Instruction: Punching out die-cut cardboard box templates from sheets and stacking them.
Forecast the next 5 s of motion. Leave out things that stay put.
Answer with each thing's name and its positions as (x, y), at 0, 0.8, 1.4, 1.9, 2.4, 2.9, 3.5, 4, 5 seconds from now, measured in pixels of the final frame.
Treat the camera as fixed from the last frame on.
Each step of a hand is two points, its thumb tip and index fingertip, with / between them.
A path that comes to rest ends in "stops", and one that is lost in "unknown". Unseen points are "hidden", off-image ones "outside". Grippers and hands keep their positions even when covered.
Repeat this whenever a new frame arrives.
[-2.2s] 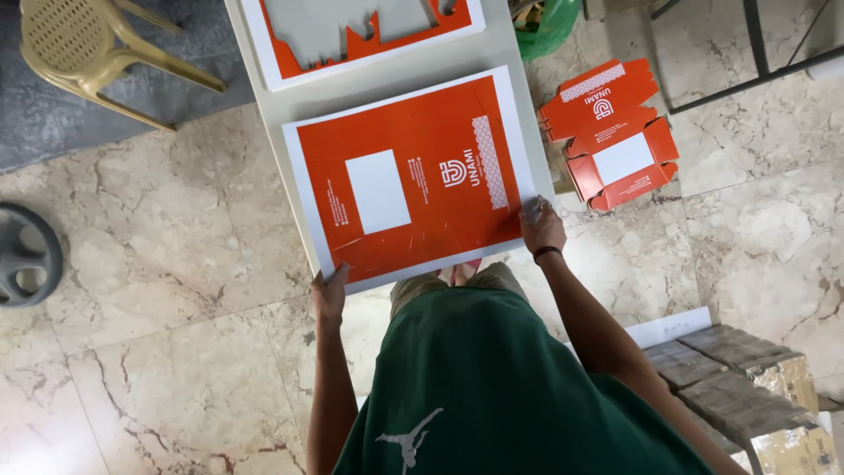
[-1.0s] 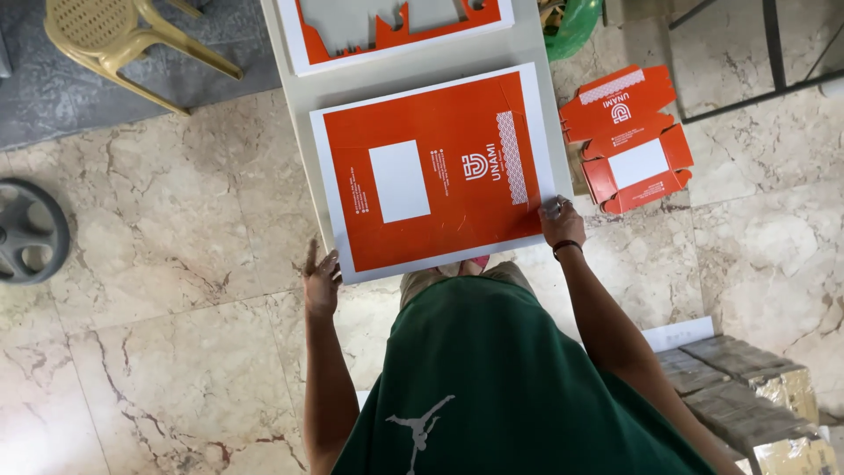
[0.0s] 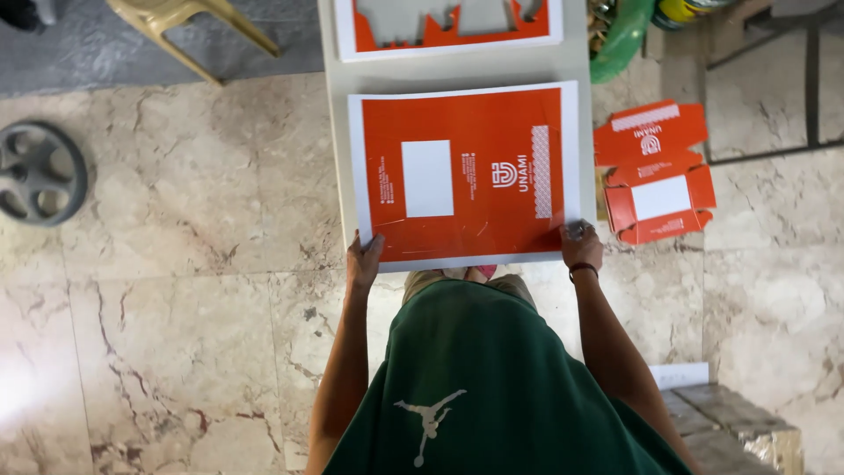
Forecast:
orange die-cut cardboard sheet with white border: (464, 175) (459, 174) (449, 180) (453, 201) (453, 197) (454, 195) (462, 199) (455, 199) (455, 185)
left hand: (387, 235)/(375, 229) (378, 235)/(360, 221) (380, 264)/(378, 255) (368, 279)/(356, 266) (545, 227)/(507, 178) (527, 219)/(509, 174) (461, 144)/(457, 116) (495, 208)/(521, 163) (445, 264)/(483, 253)
right hand: (561, 226)/(579, 222) (561, 227)/(579, 223) (588, 263)/(557, 276) (565, 267)/(558, 262) (557, 244)/(557, 256) (547, 249)/(555, 264) (554, 124)/(550, 131) (534, 128)/(555, 140) (520, 296)/(525, 286)

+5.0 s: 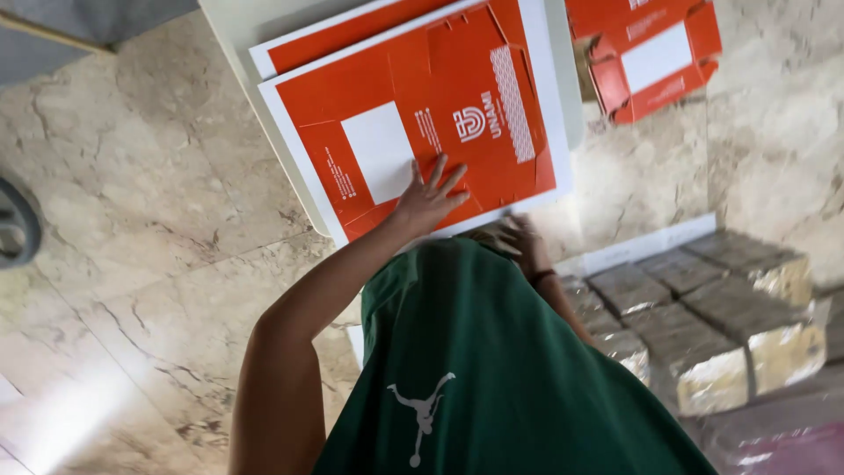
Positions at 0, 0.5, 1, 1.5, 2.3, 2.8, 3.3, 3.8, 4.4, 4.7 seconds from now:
orange die-cut cardboard sheet with white border: (415, 121) (439, 136) (440, 143) (447, 143) (453, 138) (437, 136) (439, 143) (457, 140) (473, 167) (495, 194)
left hand: (428, 218)/(467, 195) (451, 205)/(507, 182) (473, 197)/(504, 153) (473, 191)/(513, 152) (460, 201)/(472, 145) (407, 230)/(422, 168) (391, 215)/(413, 160) (389, 200)/(405, 135) (373, 204)/(354, 163) (390, 257)/(383, 221)
right hand: (516, 225)/(520, 211) (484, 202)/(491, 230) (491, 201)/(479, 220) (482, 195)/(484, 237) (492, 195)/(502, 233) (417, 227)/(427, 238) (412, 234)/(419, 227) (392, 255)/(402, 241) (516, 256)/(517, 252) (565, 263)/(581, 258)

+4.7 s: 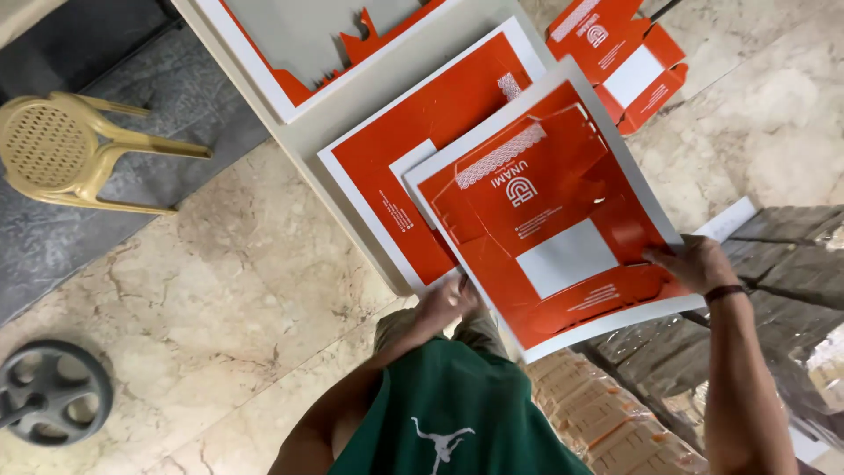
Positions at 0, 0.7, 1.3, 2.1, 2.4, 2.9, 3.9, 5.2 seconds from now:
orange die-cut cardboard sheet with white border: (554, 211) (533, 274) (457, 182) (448, 173) (445, 169) (466, 168) (467, 165) (469, 182)
left hand: (476, 296)/(456, 268) (407, 285)/(403, 278) (392, 235)/(337, 228) (551, 174)/(528, 126) (559, 170)/(531, 122) (562, 205)/(547, 139) (542, 195)/(554, 141) (518, 230)/(479, 176)
right hand: (645, 253)/(656, 247) (681, 250)/(661, 236) (588, 172)/(610, 192) (552, 156)/(587, 158) (577, 131)/(584, 150) (571, 183)/(577, 190) (571, 184)/(575, 203) (521, 223)/(512, 238)

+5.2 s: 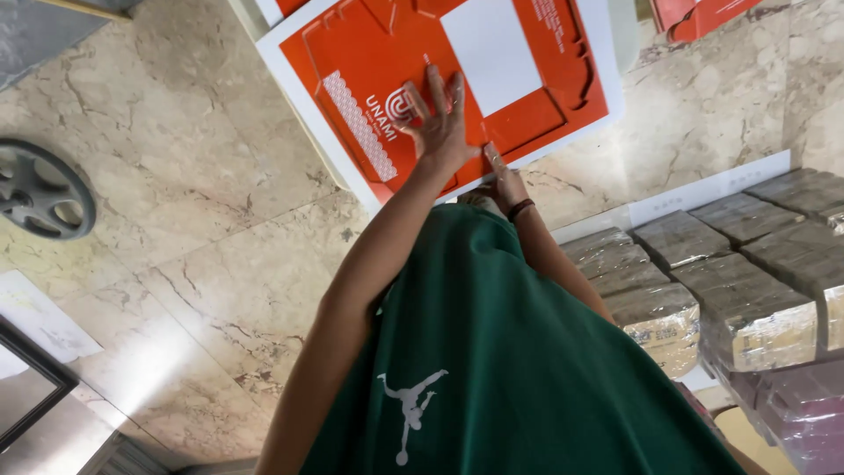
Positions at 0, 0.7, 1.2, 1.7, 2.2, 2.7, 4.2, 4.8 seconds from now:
orange die-cut cardboard sheet with white border: (442, 77) (459, 94) (435, 67) (434, 66) (433, 65) (439, 68) (442, 54) (428, 58)
left hand: (484, 152)/(453, 74) (478, 147)/(463, 68) (357, 175)/(309, 155) (382, 188)/(346, 189) (371, 168)/(332, 184) (371, 175)/(334, 177) (370, 160)/(336, 159) (406, 182)/(343, 160)
right hand: (487, 145)/(479, 157) (493, 159)/(498, 186) (514, 153)/(508, 180) (586, 89)/(608, 72) (573, 38)/(619, 49) (568, 28)/(606, 11) (564, 17)/outside (571, 86)/(580, 14)

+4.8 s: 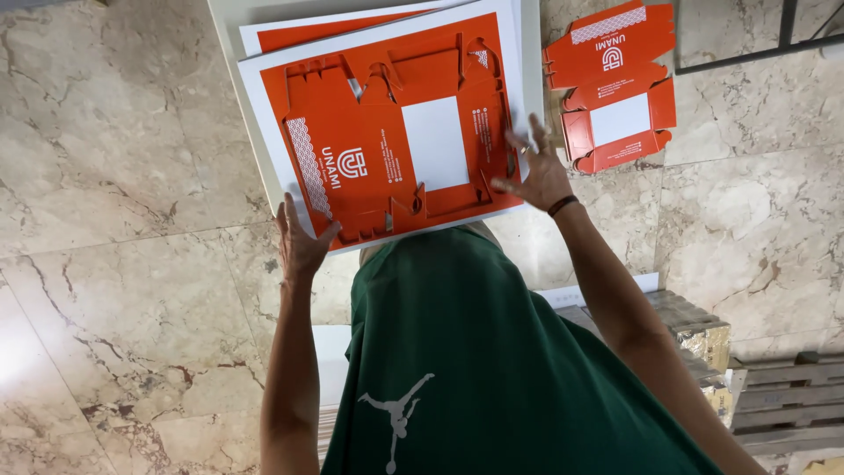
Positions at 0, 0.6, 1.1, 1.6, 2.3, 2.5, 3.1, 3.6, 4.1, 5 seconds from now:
orange die-cut cardboard sheet with white border: (382, 128) (384, 122) (398, 120) (397, 121) (394, 131) (398, 127) outside outside outside outside
left hand: (340, 223)/(286, 190) (343, 246)/(358, 230) (321, 200)/(280, 177) (300, 171)/(262, 160) (302, 169)/(262, 152) (295, 158)/(253, 140) outside outside outside (279, 107)/(226, 76)
right hand: (492, 180)/(505, 130) (501, 195)/(496, 189) (513, 155)/(533, 124) (497, 122)/(532, 117) (509, 125)/(534, 116) (517, 130)/(544, 121) outside outside outside (476, 118)/(505, 78)

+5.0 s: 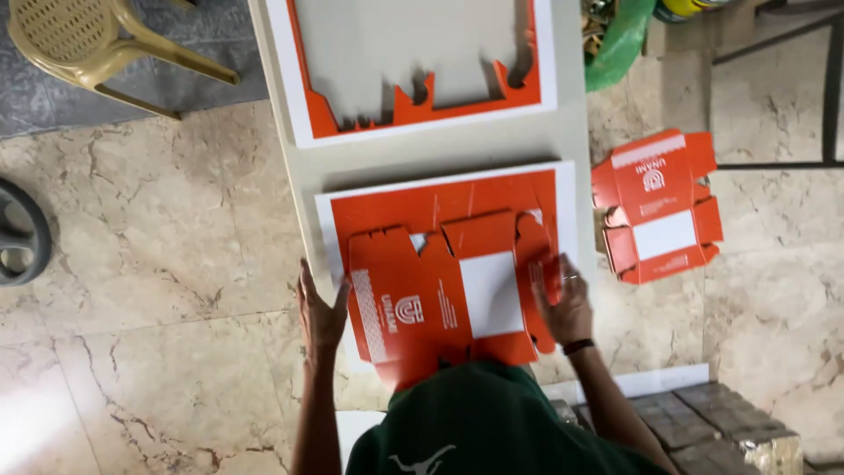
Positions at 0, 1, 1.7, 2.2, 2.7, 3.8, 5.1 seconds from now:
orange UNAMI box template: (451, 301) (447, 343) (679, 267) (667, 221) (680, 199) (674, 196) (656, 237)
left hand: (349, 279)/(303, 253) (341, 361)/(335, 346) (633, 217)/(637, 190) (664, 142)/(674, 132) (632, 191)/(603, 165) (614, 170)/(589, 157) (370, 315)/(351, 300)
right hand: (536, 284)/(565, 251) (562, 390)/(549, 380) (758, 340)/(753, 342) (724, 289)/(722, 292) (676, 280)/(672, 293) (698, 241)/(718, 246) (570, 284)/(579, 283)

